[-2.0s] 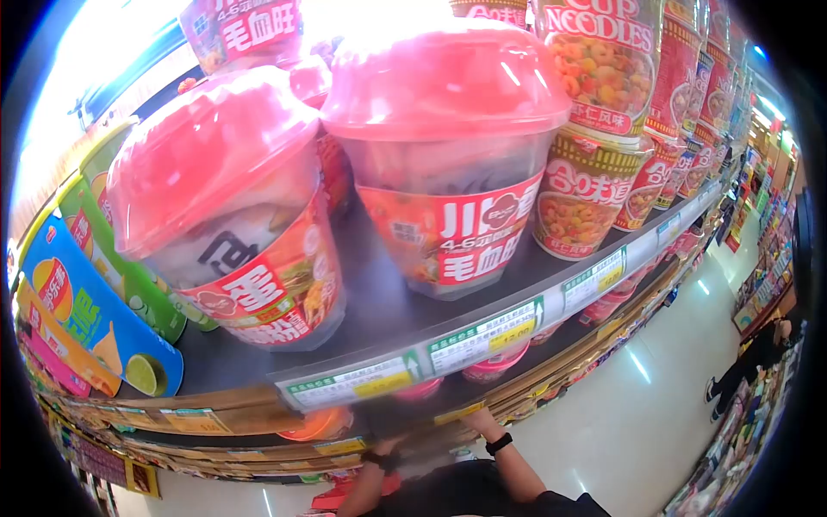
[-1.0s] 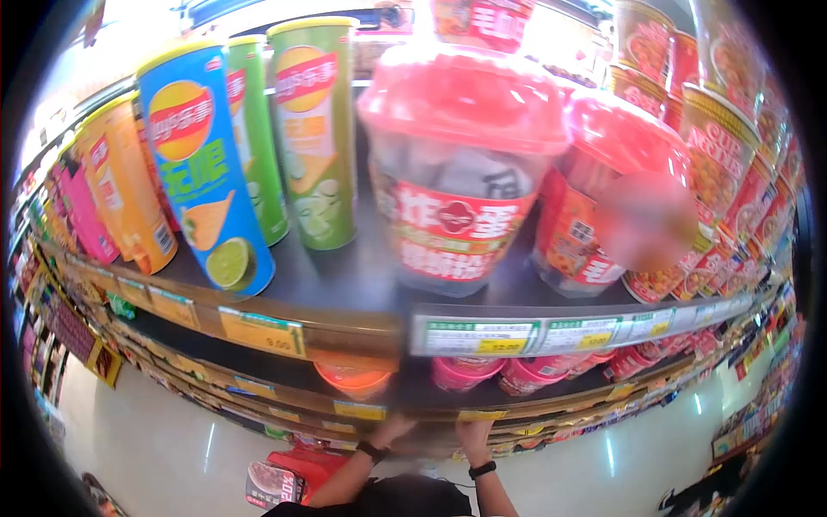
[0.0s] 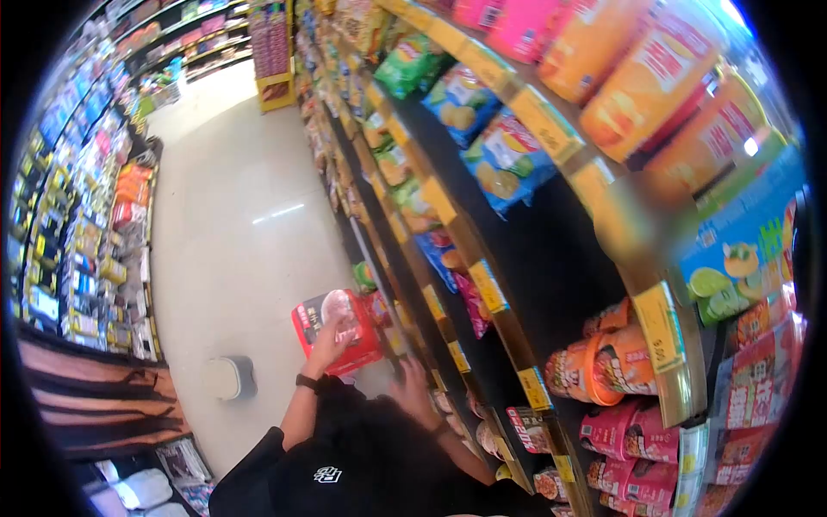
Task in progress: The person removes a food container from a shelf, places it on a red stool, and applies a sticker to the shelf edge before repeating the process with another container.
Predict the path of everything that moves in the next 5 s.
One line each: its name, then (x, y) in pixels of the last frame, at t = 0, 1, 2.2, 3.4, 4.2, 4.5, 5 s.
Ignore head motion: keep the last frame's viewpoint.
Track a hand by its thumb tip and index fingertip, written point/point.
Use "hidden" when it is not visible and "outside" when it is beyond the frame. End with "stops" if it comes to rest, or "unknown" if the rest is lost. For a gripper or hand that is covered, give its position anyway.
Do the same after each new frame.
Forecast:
dark boxed beef rice meal with red trim: (328, 319) (331, 321) (415, 351) hidden hidden hidden hidden
left hand: (354, 337)/(345, 317) (320, 337)/(310, 317) (397, 366)/(403, 354) (489, 353)/(491, 345) (483, 373)/(488, 364) (459, 362)/(465, 349) (375, 344)/(369, 329)
right hand: (392, 382)/(403, 359) (343, 338)/(350, 313) (455, 393)/(478, 385) (487, 373)/(494, 371) (485, 375)/(491, 367) (450, 364)/(453, 352) (375, 349)/(372, 339)

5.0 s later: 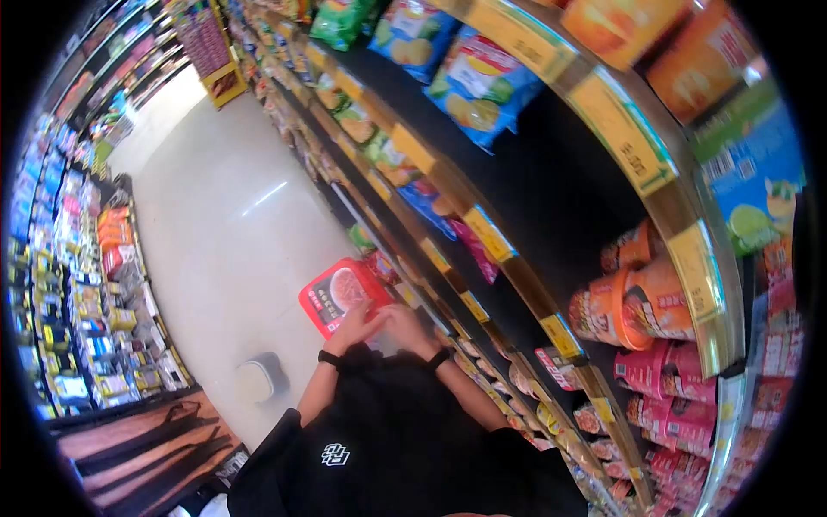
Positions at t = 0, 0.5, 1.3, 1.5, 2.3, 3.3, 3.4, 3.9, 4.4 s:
dark boxed shredded pork rice meal with red trim: (340, 297) (341, 299) (344, 307) (350, 306) (372, 290) (502, 334) (509, 336) (512, 311) (520, 313)
left hand: (384, 316)/(375, 300) (341, 324)/(332, 310) (327, 311)/(329, 314) (328, 308)/(331, 317) (337, 286)/(337, 294) (471, 323)/(486, 299) (483, 323)/(498, 296) (509, 302)/(504, 294) (515, 313)/(499, 295)
right hand: (386, 319)/(380, 310) (359, 316)/(362, 291) (360, 314)/(359, 306) (369, 311)/(372, 308) (399, 312)/(408, 303) (517, 360)/(532, 360) (525, 360)/(540, 360) (523, 345)/(549, 346) (545, 356)/(575, 373)

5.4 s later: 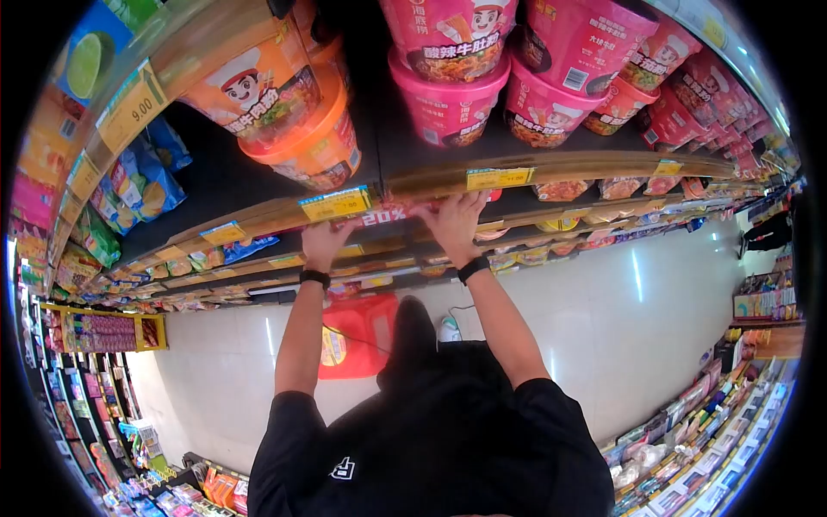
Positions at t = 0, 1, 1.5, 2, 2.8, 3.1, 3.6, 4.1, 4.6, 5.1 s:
dark boxed shredded pork rice meal with red trim: (379, 213) (371, 216) (370, 215) (370, 217) (371, 216) (370, 216) (369, 216) (356, 224) (342, 232) (326, 242)
left hand: (359, 222)/(332, 226) (358, 223)/(335, 220) (359, 223)/(335, 218) (356, 224)/(336, 214) (353, 221)/(336, 218) (356, 220)/(333, 228) (355, 222)/(333, 227) (351, 223)/(338, 218) (336, 226)/(331, 217) (340, 254)/(333, 240)
right hand: (416, 207)/(464, 182) (413, 209)/(466, 187) (414, 209)/(466, 184) (414, 208)/(466, 182) (418, 207)/(464, 181) (420, 206)/(462, 184) (419, 207)/(459, 184) (400, 235)/(420, 204) (391, 222)/(407, 210) (394, 222)/(407, 198)

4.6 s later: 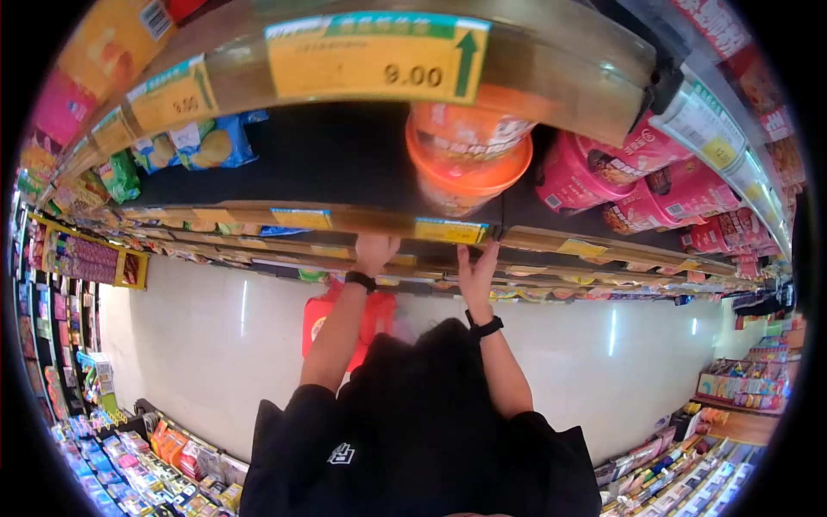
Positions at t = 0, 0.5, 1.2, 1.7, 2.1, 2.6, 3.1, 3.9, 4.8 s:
dark boxed shredded pork rice meal with red trim: (430, 250) (431, 263) (404, 282) (347, 326) (343, 338) (348, 337) (338, 336) (326, 341) (326, 341)
left hand: (396, 232)/(392, 221) (414, 268)/(410, 252) (377, 306)/(371, 294) (323, 359)/(323, 359) (339, 367)/(344, 370) (344, 362)/(348, 367) (331, 358)/(320, 370) (409, 282)/(398, 269) (492, 251)/(481, 242)
right hand: (462, 248)/(478, 241) (470, 251)/(486, 232) (439, 267)/(450, 276) (347, 306)/(360, 306) (333, 325)/(341, 318) (355, 334)/(342, 329) (354, 322)/(352, 317) (462, 266)/(465, 260) (527, 248)/(539, 239)

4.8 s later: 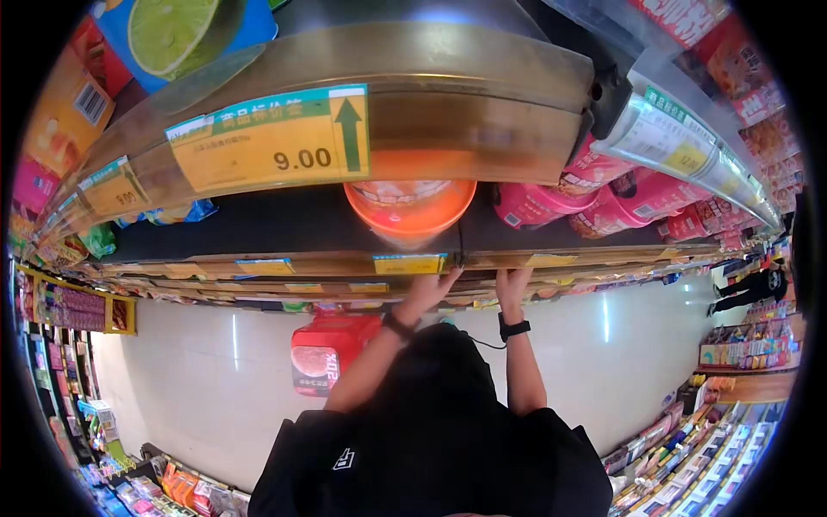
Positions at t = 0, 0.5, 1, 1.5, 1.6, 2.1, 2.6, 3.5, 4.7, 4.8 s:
dark boxed spicy chicken rice meal with red trim: hidden (456, 283) (365, 295) (311, 363) (313, 365) (302, 372) (304, 370) (308, 377) stops
left hand: (462, 270)/(451, 262) (427, 279)/(414, 265) (349, 326)/(333, 322) (318, 389)/(308, 393) (321, 392)/(311, 393) (320, 393)/(312, 398) (320, 394)/(308, 401) outside outside outside
right hand: (499, 261)/(511, 250) (481, 265)/(490, 255) (400, 297)/(409, 269) (336, 357)/(325, 328) (331, 361)/(321, 336) (313, 366)/(302, 347) (328, 360)/(317, 341) (424, 346)/(411, 334) (474, 344)/(466, 329) (474, 344)/(467, 329)

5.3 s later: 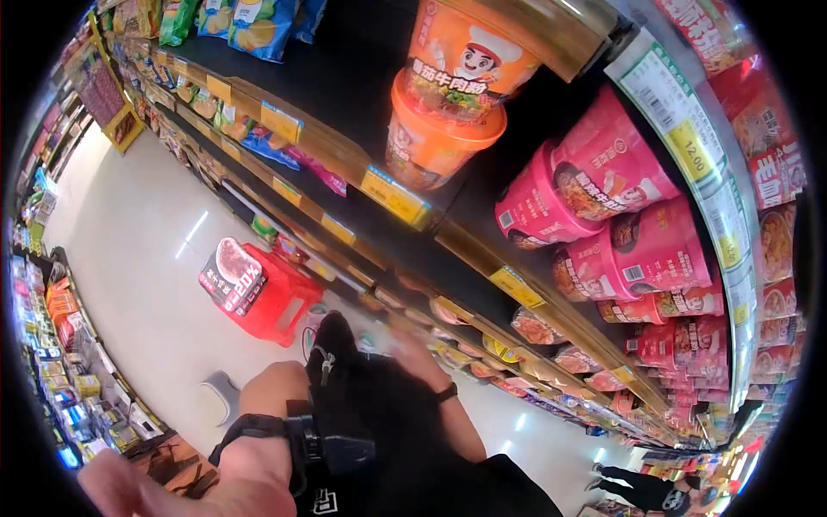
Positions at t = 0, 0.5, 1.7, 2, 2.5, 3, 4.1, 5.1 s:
right hand: (391, 350)/(392, 330) (390, 346)/(392, 327) (421, 253)/(427, 251) (420, 250)/(427, 248) (419, 243)/(424, 244) (417, 240)/(426, 238) (406, 239)/(418, 239) (406, 240)/(417, 240)

